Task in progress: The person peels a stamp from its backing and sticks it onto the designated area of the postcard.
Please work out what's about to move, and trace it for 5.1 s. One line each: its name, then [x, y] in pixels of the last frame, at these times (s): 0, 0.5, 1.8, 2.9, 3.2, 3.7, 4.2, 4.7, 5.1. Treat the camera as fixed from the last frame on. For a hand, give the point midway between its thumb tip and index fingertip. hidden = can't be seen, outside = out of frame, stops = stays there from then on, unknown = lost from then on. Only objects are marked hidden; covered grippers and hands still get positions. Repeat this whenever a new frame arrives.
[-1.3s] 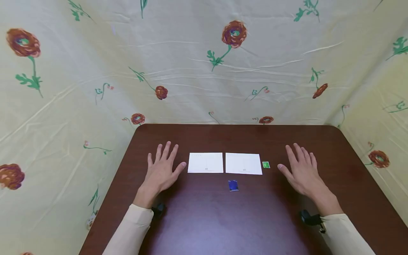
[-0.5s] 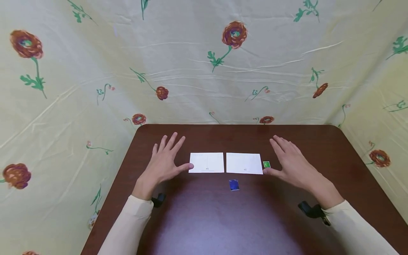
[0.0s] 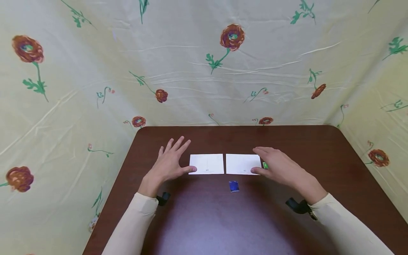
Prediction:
blue stamp: [234, 186] [234, 186] [234, 186] [233, 188] [232, 191] [231, 184] [222, 176] [217, 174] [216, 175]
left hand: [187, 154] [189, 157] [188, 162] stops
right hand: [246, 160] [236, 168] [229, 183] [228, 185] [229, 186] [226, 180] [218, 172] [212, 171] [212, 171]

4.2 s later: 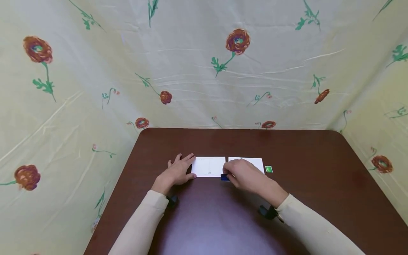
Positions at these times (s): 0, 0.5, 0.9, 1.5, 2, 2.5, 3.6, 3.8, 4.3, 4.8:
blue stamp: [225, 178] [220, 176] [220, 177] [218, 176] [218, 175] [216, 174] [215, 173] [215, 173] hidden hidden
left hand: [190, 166] [190, 165] [191, 163] [201, 164] [208, 172] [207, 172] [207, 172] [208, 174] stops
right hand: [221, 175] [216, 173] [215, 173] [214, 173] [213, 173] [215, 172] [211, 174] stops

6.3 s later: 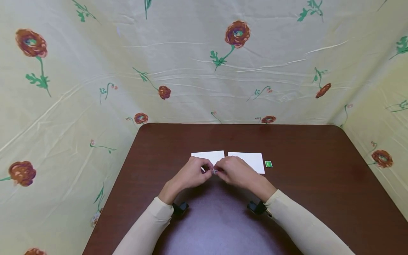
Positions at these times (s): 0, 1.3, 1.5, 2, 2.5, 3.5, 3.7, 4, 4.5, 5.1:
white stamp backing paper: hidden hidden hidden hidden [220, 168] [217, 180] [216, 182] [212, 188] [210, 191] [212, 193]
right hand: [210, 172] [212, 170] [213, 169] [214, 169] [217, 168] [215, 177] [213, 179] [210, 184] [209, 188] [212, 188]

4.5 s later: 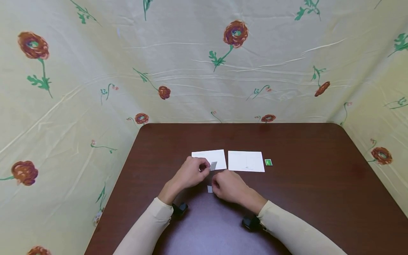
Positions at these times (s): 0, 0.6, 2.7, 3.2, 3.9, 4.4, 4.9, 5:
blue stamp: [213, 166] [213, 166] [213, 168] [214, 168] [216, 160] [216, 151] stops
left hand: [203, 169] [203, 170] [207, 169] [205, 164] [207, 158] [206, 150] [208, 146] [209, 146]
right hand: [209, 187] [212, 186] [210, 169] [211, 167] unknown

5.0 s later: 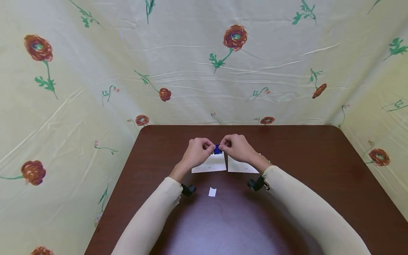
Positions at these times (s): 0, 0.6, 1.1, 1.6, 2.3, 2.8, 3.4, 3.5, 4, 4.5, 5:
left hand: [209, 147] [210, 149] [211, 151] [211, 152] [211, 153] stops
right hand: [214, 147] [216, 151] [217, 152] [217, 153] [217, 154] [217, 154] [216, 153] [215, 154] [215, 156] stops

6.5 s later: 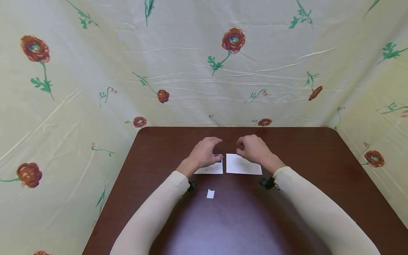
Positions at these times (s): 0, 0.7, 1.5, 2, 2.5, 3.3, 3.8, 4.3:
green stamp: [265, 166] [265, 166] [265, 166] [265, 165] [266, 165] [265, 164] [259, 164] [250, 168]
left hand: [216, 148] [223, 156] [224, 161] stops
right hand: [231, 148] [243, 150] [257, 160] [258, 162] [260, 165] [261, 163] [255, 164] [247, 167]

